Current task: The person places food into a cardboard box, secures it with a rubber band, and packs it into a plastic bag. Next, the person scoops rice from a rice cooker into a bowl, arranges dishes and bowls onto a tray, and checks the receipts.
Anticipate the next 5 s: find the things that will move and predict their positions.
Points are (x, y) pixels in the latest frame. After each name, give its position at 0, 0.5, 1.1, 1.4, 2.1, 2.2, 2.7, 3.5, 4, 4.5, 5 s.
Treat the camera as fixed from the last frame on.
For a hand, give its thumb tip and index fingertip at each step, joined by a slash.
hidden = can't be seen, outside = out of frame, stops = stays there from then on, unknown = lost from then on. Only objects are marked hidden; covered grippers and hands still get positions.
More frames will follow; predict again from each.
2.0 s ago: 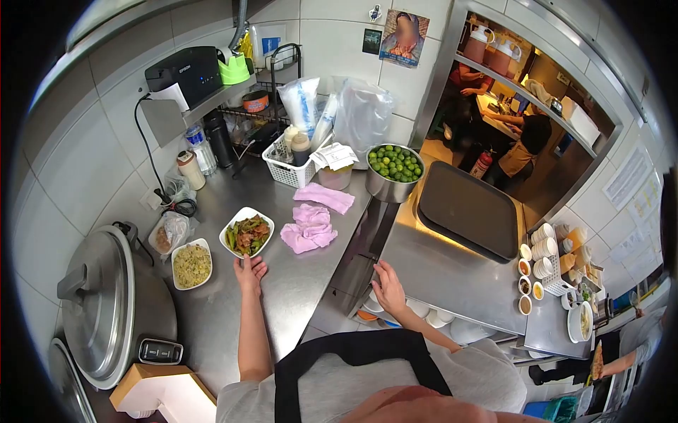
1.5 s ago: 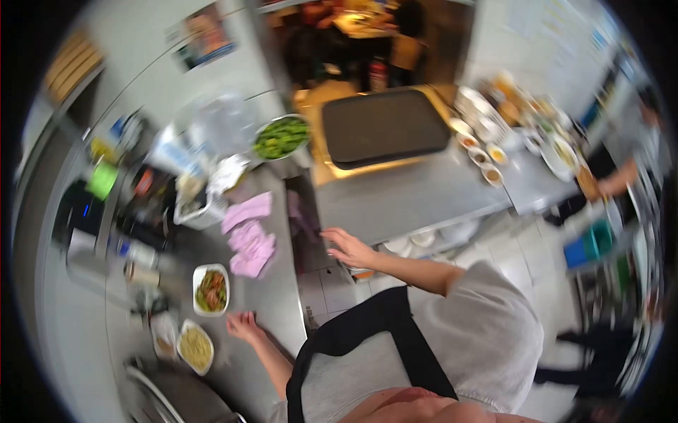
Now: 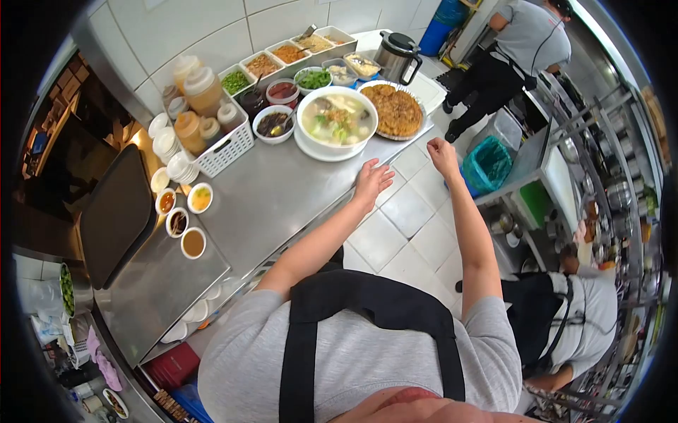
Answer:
foil plate with omelette: (394, 110) (394, 109) (424, 124) (433, 125) outside outside outside outside outside stops
left hand: (384, 166)/(376, 159) (393, 133)/(370, 126) (416, 150)/(397, 136) (431, 148)/(405, 132) outside outside outside outside outside outside outside
right hand: (428, 145)/(429, 144) (400, 86)/(398, 85) (439, 114)/(430, 110) (452, 112)/(444, 107) (232, 375)/(218, 373) (223, 416)/(214, 416) outside outside outside outside outside

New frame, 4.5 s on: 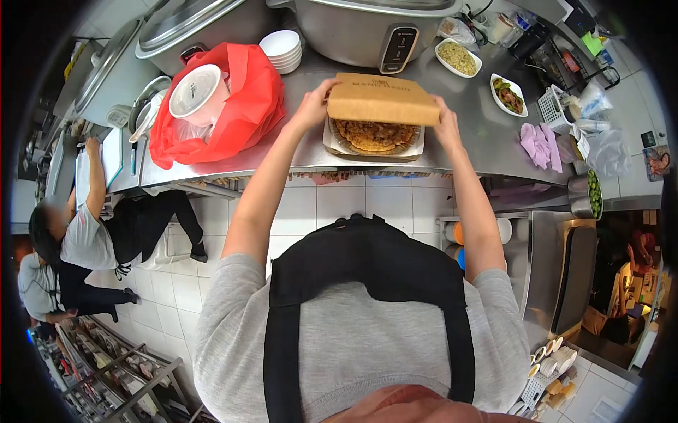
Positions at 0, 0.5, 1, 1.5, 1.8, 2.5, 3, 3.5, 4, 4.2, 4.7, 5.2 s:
brown Mann Hann cardboard box: (379, 108) (375, 113) (380, 133) (387, 119) (385, 113) (385, 110) (382, 112) (374, 116) (369, 119) (370, 118) (372, 124) (384, 118)
left hand: (337, 98)/(340, 80) (336, 111)/(337, 99) (356, 178)/(344, 135) (367, 156)/(350, 125) (371, 146)/(348, 120) (380, 145)/(354, 117) (354, 146)/(338, 122) (344, 145)/(332, 133) (344, 148)/(339, 139) (339, 150)/(335, 143) (355, 140)/(347, 126) (363, 119)/(350, 122)
right hand: (431, 107)/(429, 96) (421, 105)/(419, 112) (427, 150)/(430, 147) (432, 135)/(437, 141) (432, 128)/(433, 138) (435, 129)/(430, 136) (430, 136)/(429, 141) (370, 143)/(356, 120) (371, 146)/(356, 121) (371, 149)/(355, 126) (405, 130)/(407, 112) (426, 123)/(427, 107)

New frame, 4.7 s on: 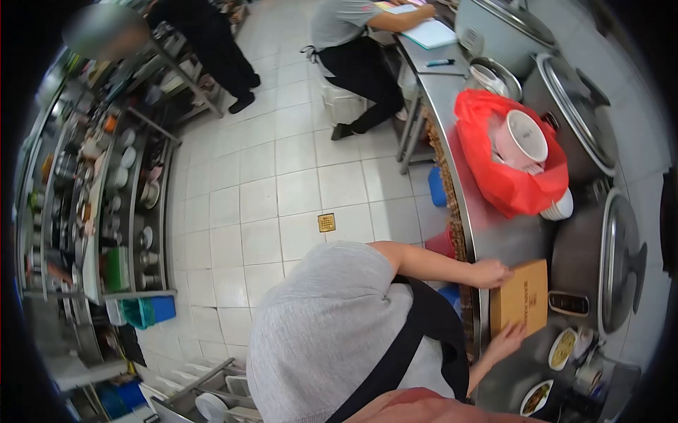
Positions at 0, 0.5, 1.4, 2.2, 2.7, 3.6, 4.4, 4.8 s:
brown Mann Hann cardboard box: (520, 298) (518, 303) (500, 335) (512, 311) (508, 322) (506, 316) (508, 318) (511, 305)
left hand: (501, 285)/(510, 275) (513, 285)/(507, 274) (481, 334)/(487, 325) (489, 318)/(499, 306) (487, 326)/(497, 314) (483, 320)/(487, 309) (483, 326)/(491, 309) (483, 313)/(492, 294)
right hand: (511, 322)/(524, 320) (514, 338)/(526, 335) (521, 354)/(524, 335) (528, 346)/(529, 330) (527, 353)/(527, 339) unknown

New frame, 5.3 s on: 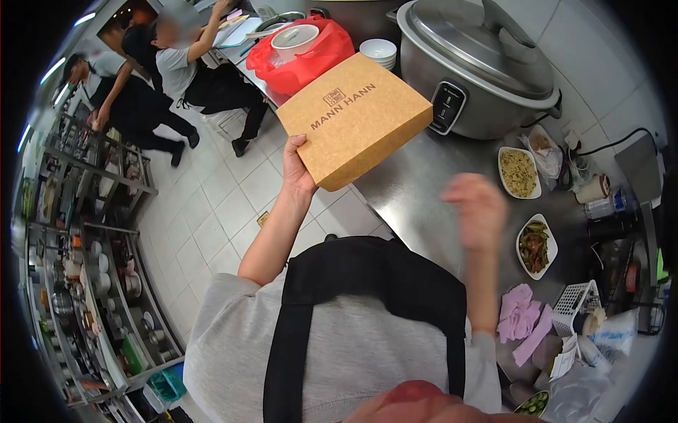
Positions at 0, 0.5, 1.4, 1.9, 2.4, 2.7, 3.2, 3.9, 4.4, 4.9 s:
brown Mann Hann cardboard box: (354, 118) (342, 115) (342, 117) (337, 117) (348, 136) (355, 147) (383, 169) (385, 155) (377, 158) (345, 134)
left hand: (305, 136)/(322, 119) (298, 135)/(316, 119) (292, 145)/(314, 123) (293, 148)/(313, 127) unknown
right hand: (471, 189)/(460, 191) (375, 155)/(369, 163) (366, 172)/(361, 165) (361, 174)/(357, 169) (354, 209)/(350, 205) (382, 194)/(373, 187) (429, 180)/(418, 169) unknown

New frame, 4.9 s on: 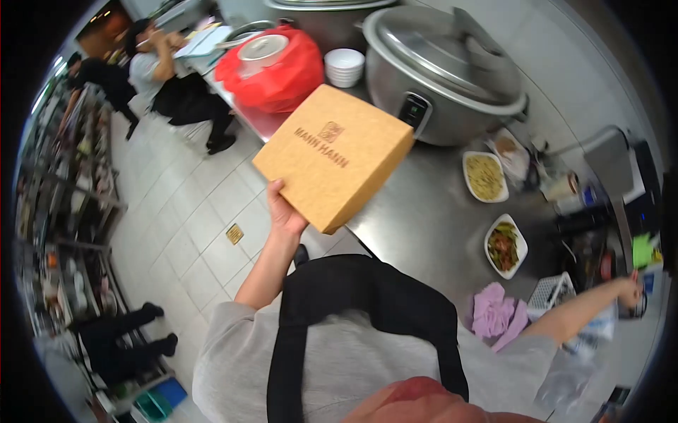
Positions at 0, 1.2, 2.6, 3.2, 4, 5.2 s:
brown Mann Hann cardboard box: (333, 157) (287, 141) (321, 150) (344, 183) (360, 164) (363, 176)
left hand: (281, 180)/(298, 163) (249, 181)/(263, 150) (273, 175)/(296, 153) (292, 165)/(320, 158) (302, 188)/(325, 167) (311, 193)/(327, 177)
right hand: (640, 282)/(637, 276) (343, 159)/(330, 155) (337, 175)/(347, 159) (406, 150)/(386, 149) (533, 196)/(535, 185) (633, 272)/(631, 273)

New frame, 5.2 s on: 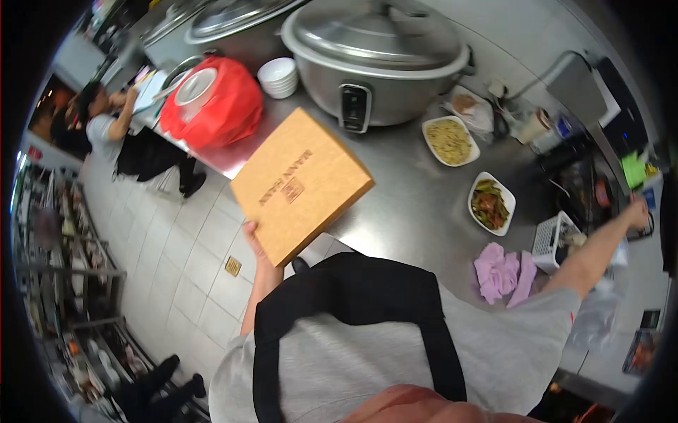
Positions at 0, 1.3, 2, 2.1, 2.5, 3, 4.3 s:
brown Mann Hann cardboard box: (301, 186) (232, 217) (222, 227) (222, 225) (249, 217) (256, 210) (300, 164)
left hand: (252, 222)/(266, 199) (202, 248)/(217, 210) (183, 250)/(200, 211) (183, 246)/(201, 210) (201, 230)/(226, 203) (218, 239)/(238, 212) (283, 198)/(282, 190)
right hand: (639, 196)/(637, 197) (272, 192)/(278, 197) (270, 205)/(258, 209) (273, 206)/(263, 209) (290, 214)/(275, 200) (308, 174)/(299, 176) (505, 159)/(501, 164)

